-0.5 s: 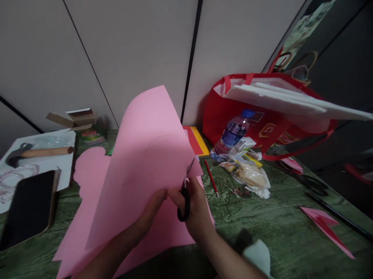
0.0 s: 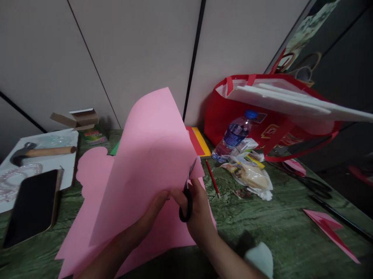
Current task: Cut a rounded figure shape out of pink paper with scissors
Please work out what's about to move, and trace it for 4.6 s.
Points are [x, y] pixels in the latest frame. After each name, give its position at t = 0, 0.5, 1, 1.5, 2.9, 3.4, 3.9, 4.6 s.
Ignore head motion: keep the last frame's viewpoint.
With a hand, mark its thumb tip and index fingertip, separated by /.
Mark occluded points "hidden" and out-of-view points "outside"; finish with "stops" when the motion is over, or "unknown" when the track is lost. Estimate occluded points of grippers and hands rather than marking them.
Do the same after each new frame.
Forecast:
right hand: [171, 188]/[177, 172] [171, 188]/[178, 180] [173, 186]/[176, 183] [172, 187]/[178, 178] [173, 186]/[178, 186] [173, 189]/[177, 186] [171, 189]/[176, 191] [167, 197]/[180, 180]

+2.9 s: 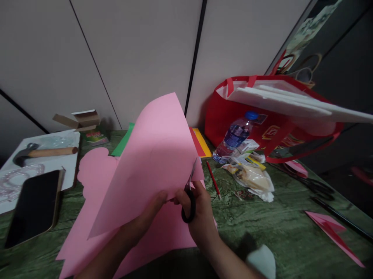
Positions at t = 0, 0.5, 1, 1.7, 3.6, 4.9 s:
pink paper sheet: [152, 159] [152, 159] [151, 159] [149, 165] stops
black-handled scissors: [189, 192] [189, 193] [187, 193] [185, 195] [184, 197] [182, 198]
left hand: [165, 192]/[168, 200] [164, 189]/[171, 202] [158, 186]/[161, 194] [163, 188]/[157, 189] [160, 186]/[161, 197] [158, 184]/[158, 193]
right hand: [174, 187]/[179, 187] [174, 189]/[178, 187] [172, 190]/[177, 191] [168, 198]/[181, 181] stops

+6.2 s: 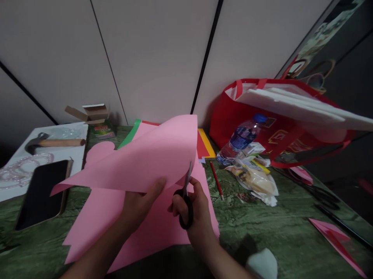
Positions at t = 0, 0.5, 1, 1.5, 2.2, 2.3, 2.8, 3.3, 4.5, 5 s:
left hand: [162, 178]/[156, 186] [167, 181]/[162, 185] [168, 181]/[163, 179] [167, 182]/[161, 184] [165, 179]/[160, 191] [164, 180]/[160, 191] [165, 176]/[164, 189] [165, 180]/[164, 188] [165, 182]/[162, 194] [163, 181]/[160, 192]
right hand: [172, 194]/[181, 179] [170, 193]/[184, 176] [171, 191]/[185, 172] [171, 192]/[184, 174] [172, 192]/[185, 176] [172, 192]/[184, 176] [169, 195]/[178, 180] [169, 195]/[182, 173] [170, 193]/[180, 177] [168, 194]/[180, 178]

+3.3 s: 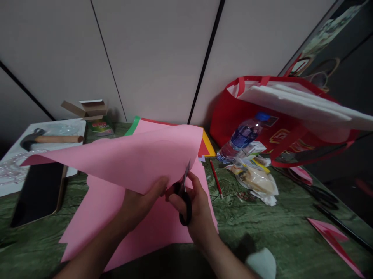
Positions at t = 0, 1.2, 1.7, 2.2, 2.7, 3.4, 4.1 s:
pink paper sheet: [143, 157] [147, 157] [148, 156] [148, 156] [150, 155] [151, 159] [151, 158]
left hand: [163, 179]/[162, 186] [164, 180]/[161, 193] [162, 180]/[158, 191] [160, 178]/[157, 188] [160, 173]/[159, 185] [166, 179]/[164, 176] [165, 179]/[166, 183]
right hand: [168, 195]/[182, 172] [169, 192]/[180, 176] [167, 193]/[179, 176] [166, 194]/[179, 177] [165, 196]/[176, 179] [164, 196]/[180, 174] [165, 195]/[178, 176]

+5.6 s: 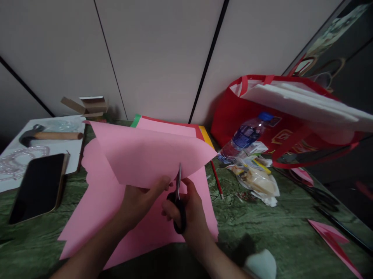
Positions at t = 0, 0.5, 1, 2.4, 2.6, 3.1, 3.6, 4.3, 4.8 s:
pink paper sheet: [152, 157] [153, 158] [154, 158] [154, 158] [155, 158] [155, 157] [154, 156] [151, 153] [159, 155]
left hand: [165, 177]/[165, 182] [169, 181]/[169, 181] [170, 181]/[171, 184] [170, 182]/[171, 189] [169, 182]/[170, 188] [169, 181]/[169, 183] [167, 179]/[167, 184] [163, 176]/[165, 180] [162, 175]/[157, 189]
right hand: [160, 200]/[175, 179] [160, 201]/[179, 182] [162, 199]/[179, 184] [166, 196]/[178, 185] [166, 196]/[177, 185] [166, 198]/[175, 184] [166, 196]/[175, 179] [164, 198]/[175, 177] [158, 202]/[169, 186]

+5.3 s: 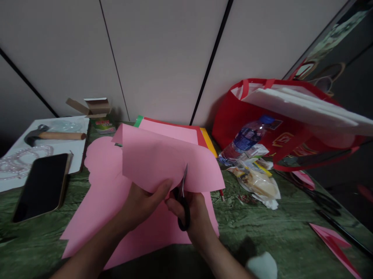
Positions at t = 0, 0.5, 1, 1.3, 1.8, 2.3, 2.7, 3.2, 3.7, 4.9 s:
left hand: [169, 181]/[169, 188] [168, 181]/[168, 188] [169, 182]/[170, 195] [170, 182]/[171, 196] [169, 181]/[165, 196] [167, 180]/[162, 190] [167, 180]/[164, 183] [165, 178]/[159, 178] [172, 178]/[172, 192] [160, 178]/[158, 184]
right hand: [162, 201]/[172, 201] [163, 202]/[170, 198] [166, 200]/[171, 200] [167, 201]/[172, 203] [167, 201]/[171, 194] [168, 200]/[173, 193] [168, 200]/[173, 196] [168, 200]/[174, 203] [167, 200]/[174, 193] [162, 204]/[161, 194]

